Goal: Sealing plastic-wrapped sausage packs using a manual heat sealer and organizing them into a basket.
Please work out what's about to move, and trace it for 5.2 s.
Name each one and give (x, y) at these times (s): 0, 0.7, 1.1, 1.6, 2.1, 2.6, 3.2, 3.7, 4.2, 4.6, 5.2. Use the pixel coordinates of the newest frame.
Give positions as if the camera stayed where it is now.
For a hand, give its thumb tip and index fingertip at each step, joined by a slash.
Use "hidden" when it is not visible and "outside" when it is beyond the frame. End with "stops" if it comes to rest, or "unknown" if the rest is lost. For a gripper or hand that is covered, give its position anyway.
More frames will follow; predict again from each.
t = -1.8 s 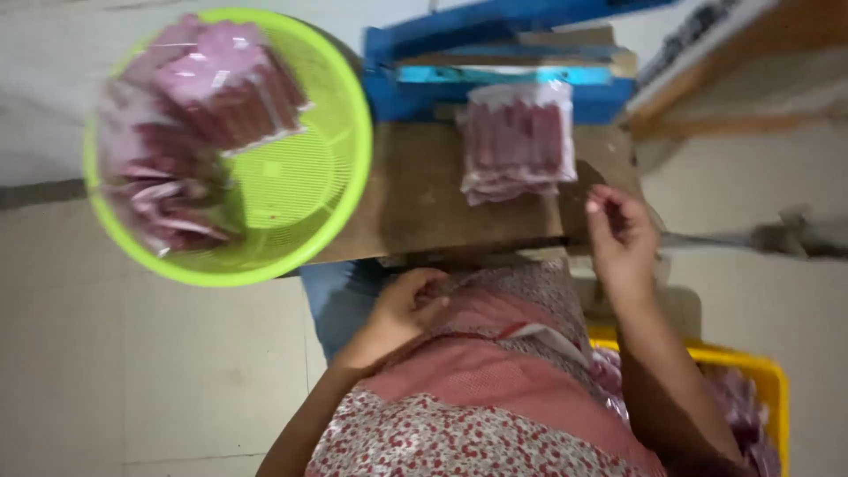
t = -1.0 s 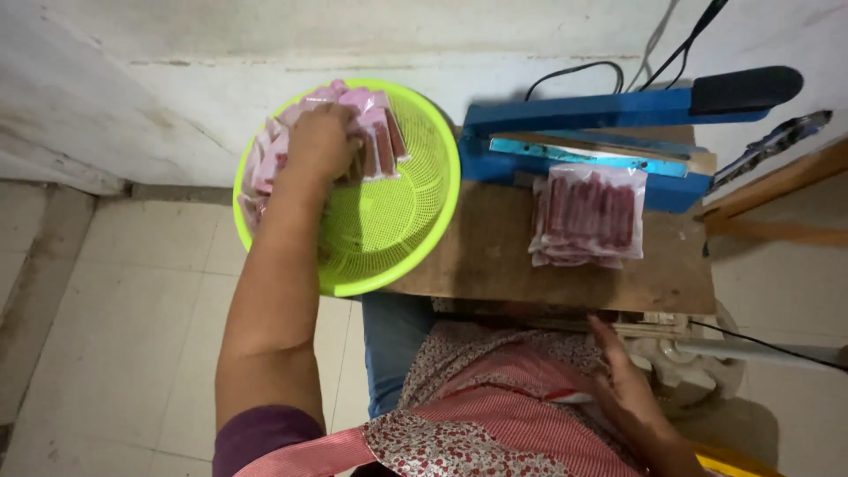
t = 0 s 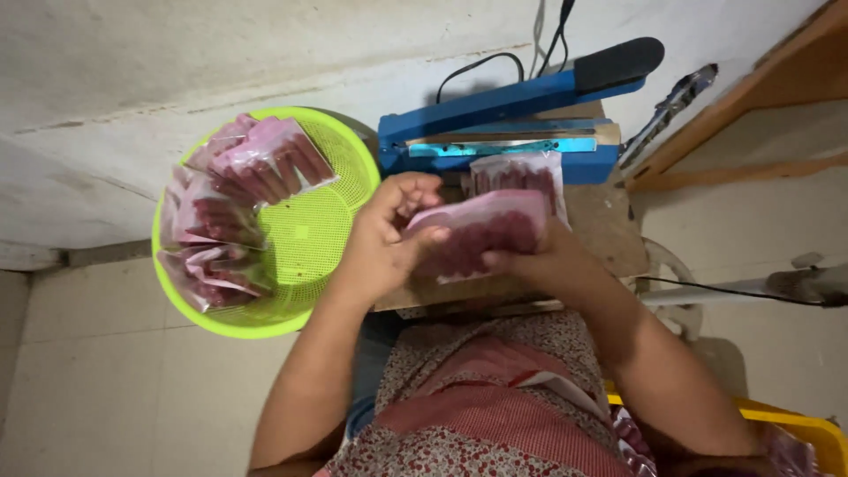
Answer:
plastic-wrapped sausage pack: (477, 236) (521, 185) (520, 176) (516, 168) (517, 164) (510, 169) (510, 169) (510, 169) (509, 165) (506, 170) (595, 229)
plastic-wrapped sausage pack: (274, 160) (274, 160) (274, 160) (274, 160) (274, 160) (274, 160) (274, 160) (287, 155) (292, 157) (294, 161) (288, 170)
blue heat sealer with black-handled lever: (504, 127) (504, 127) (504, 127) (504, 127) (504, 127) (499, 131) (494, 146) (500, 136) (497, 124) stops
left hand: (449, 234)/(431, 181) (479, 147)/(484, 165) (489, 146)/(487, 147) (491, 164)/(477, 154) (472, 180)/(464, 170) (416, 269)/(417, 258) (334, 245)/(338, 239) (259, 164)/(252, 133) (260, 154)/(248, 132) (259, 158)/(248, 136) (251, 171)/(249, 161)
right hand: (478, 269)/(477, 227) (560, 157)/(553, 157) (565, 135)/(561, 145) (551, 139)/(560, 131) (607, 112)/(607, 107) (606, 40)/(614, 21) (599, 79)/(590, 57) (616, 56)/(625, 59) (537, 158)/(555, 160) (525, 166)/(534, 146) (614, 226)/(626, 211)

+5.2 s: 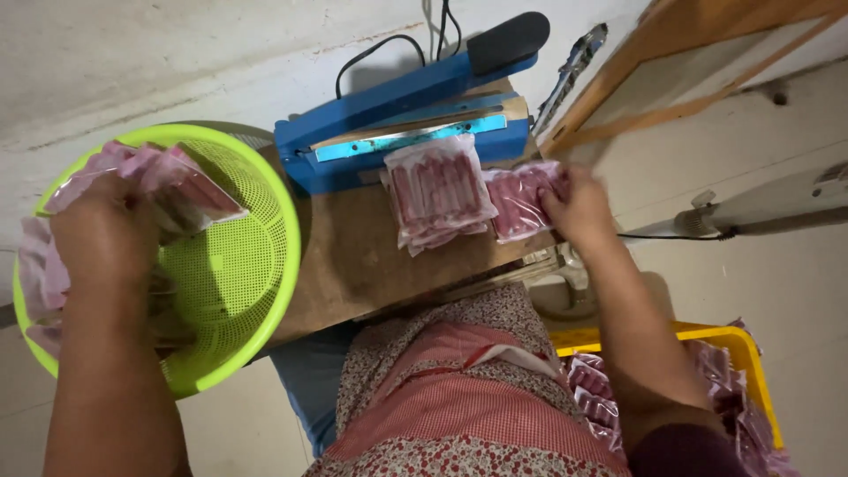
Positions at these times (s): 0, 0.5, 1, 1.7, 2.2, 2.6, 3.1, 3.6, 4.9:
plastic-wrapped sausage pack: (188, 192) (254, 200) (369, 226) (456, 226) (436, 165) (437, 145) stops
blue heat sealer with black-handled lever: (408, 122) (408, 122) (408, 122) (408, 122) (408, 122) (408, 122) (408, 122) (406, 113) (397, 100)
left hand: (141, 202)/(137, 190) (199, 198)/(219, 219) (353, 251)/(265, 167) (423, 216)/(419, 213) (387, 129)/(392, 130) (409, 141)/(384, 131) (393, 174)/(385, 168) (412, 279)/(412, 275) (115, 182)/(114, 159)
right hand: (543, 195)/(551, 178) (392, 218)/(387, 137) (394, 247)/(372, 202) (498, 190)/(481, 186) (457, 107)/(459, 107) (466, 98)/(476, 98) (531, 68)/(514, 54) (503, 23)/(500, 0) (519, 96)/(541, 78)

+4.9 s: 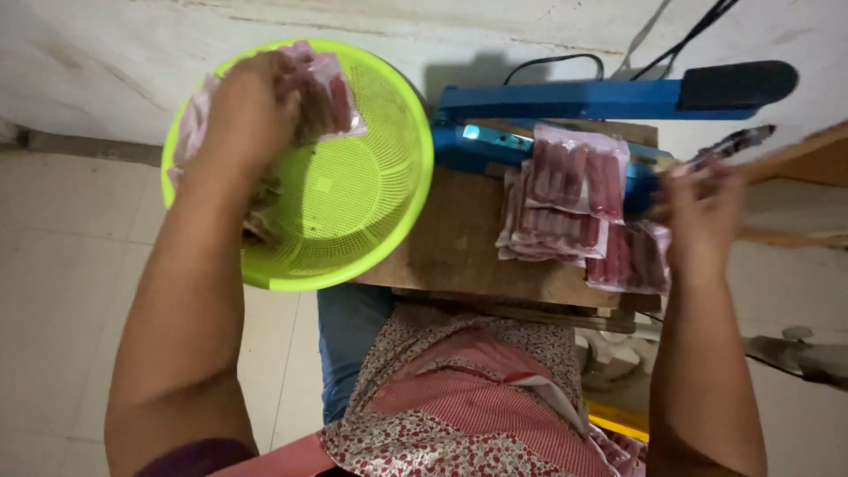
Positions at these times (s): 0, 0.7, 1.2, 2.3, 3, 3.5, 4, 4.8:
plastic-wrapped sausage pack: (578, 172) (568, 176) (684, 225) (650, 251) stops
plastic-wrapped sausage pack: (318, 101) (319, 109) (322, 103) (577, 219) (553, 183) (566, 171) stops
blue heat sealer with black-handled lever: (576, 114) (576, 114) (576, 114) (576, 114) (576, 114) (576, 114) (574, 117) (547, 134)
left hand: (293, 90)/(298, 69) (300, 91)/(305, 78) (290, 92)/(287, 83) (550, 206)/(549, 190) (519, 136)/(509, 137) (536, 154)/(521, 146) (509, 225)/(505, 206) (274, 118)/(267, 124)
right hand: (678, 167)/(705, 159) (589, 183)/(604, 189) (705, 235)/(727, 216) (587, 241)/(599, 226) (606, 147)/(597, 160) (642, 152)/(657, 151) (721, 52)/(742, 36) (685, 103)/(683, 87)

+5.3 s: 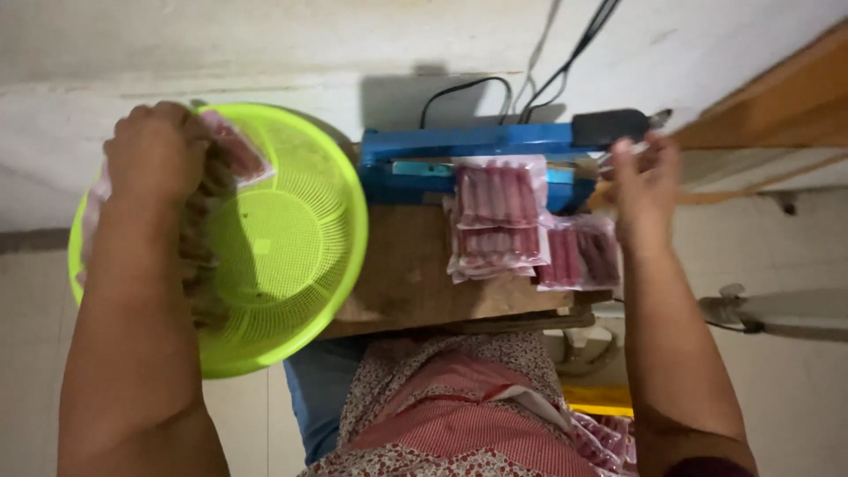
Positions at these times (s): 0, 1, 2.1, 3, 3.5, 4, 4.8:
plastic-wrapped sausage pack: (500, 192) (551, 198) (599, 252) stops
plastic-wrapped sausage pack: (232, 150) (342, 141) (534, 231) (490, 198) (498, 185) (502, 187) (503, 193)
left hand: (201, 129)/(185, 128) (282, 116)/(276, 120) (510, 217)/(508, 206) (452, 164)/(451, 164) (468, 168)/(451, 162) (469, 169)/(463, 168) (141, 213)/(128, 205)
right hand: (626, 142)/(644, 136) (579, 210)/(598, 201) (542, 243)/(555, 217) (528, 152)/(529, 155) (534, 146)/(542, 149) (541, 167)/(546, 156) (593, 75)/(597, 62)

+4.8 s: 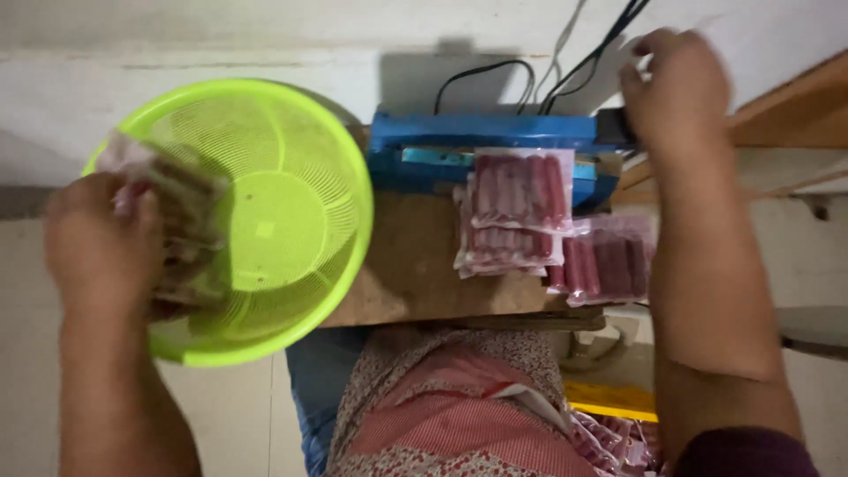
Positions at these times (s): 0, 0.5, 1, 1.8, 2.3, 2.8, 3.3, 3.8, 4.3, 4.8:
plastic-wrapped sausage pack: (522, 189) (522, 189) (522, 189) (512, 196) (640, 244) (621, 269) stops
plastic-wrapped sausage pack: (170, 196) (168, 201) (181, 204) (193, 207) (240, 182) (565, 277) (561, 252) (500, 331) (467, 332) (477, 332)
blue heat sealer with black-handled lever: (501, 142) (491, 152) (511, 146) (514, 158) stops
left hand: (144, 198)/(131, 189) (132, 193)/(123, 169) (183, 193)/(149, 172) (199, 193)/(178, 158) (184, 154)/(205, 125) (592, 276)/(596, 281) (570, 295)/(524, 189) (493, 237)/(490, 219) (459, 359)/(444, 354) (487, 318)/(470, 308)
right hand: (630, 67)/(635, 53) (621, 98)/(610, 82) (720, 76)/(708, 78) (533, 188)/(556, 165) (670, 251)/(710, 225) (567, 313)/(605, 198) (538, 279)/(555, 229) (507, 251)/(514, 235) (458, 362)/(458, 357) (464, 364)/(461, 353)

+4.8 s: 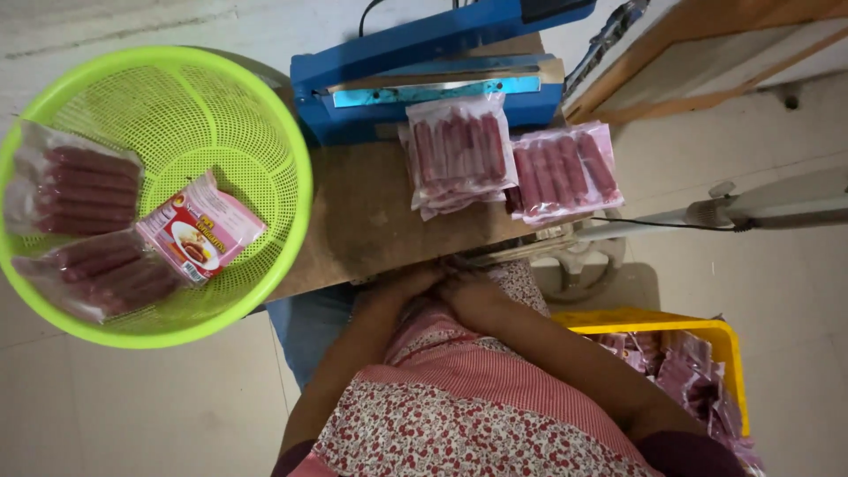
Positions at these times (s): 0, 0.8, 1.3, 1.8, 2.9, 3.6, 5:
plastic-wrapped sausage pack: (448, 268) (468, 277) (460, 277) (449, 274) (451, 245) (394, 214) (374, 215)
left hand: (448, 247)/(436, 245) (477, 300)/(468, 271) (469, 299)/(466, 266) (459, 294)/(456, 263) (452, 279)/(442, 231) (348, 232)/(355, 192) (359, 216)/(353, 156)
right hand: (442, 302)/(439, 292) (489, 289)/(491, 266) (457, 306)/(481, 295) (455, 301)/(457, 283) (467, 251)/(450, 226) (408, 164)/(364, 183) (405, 148)/(335, 166)

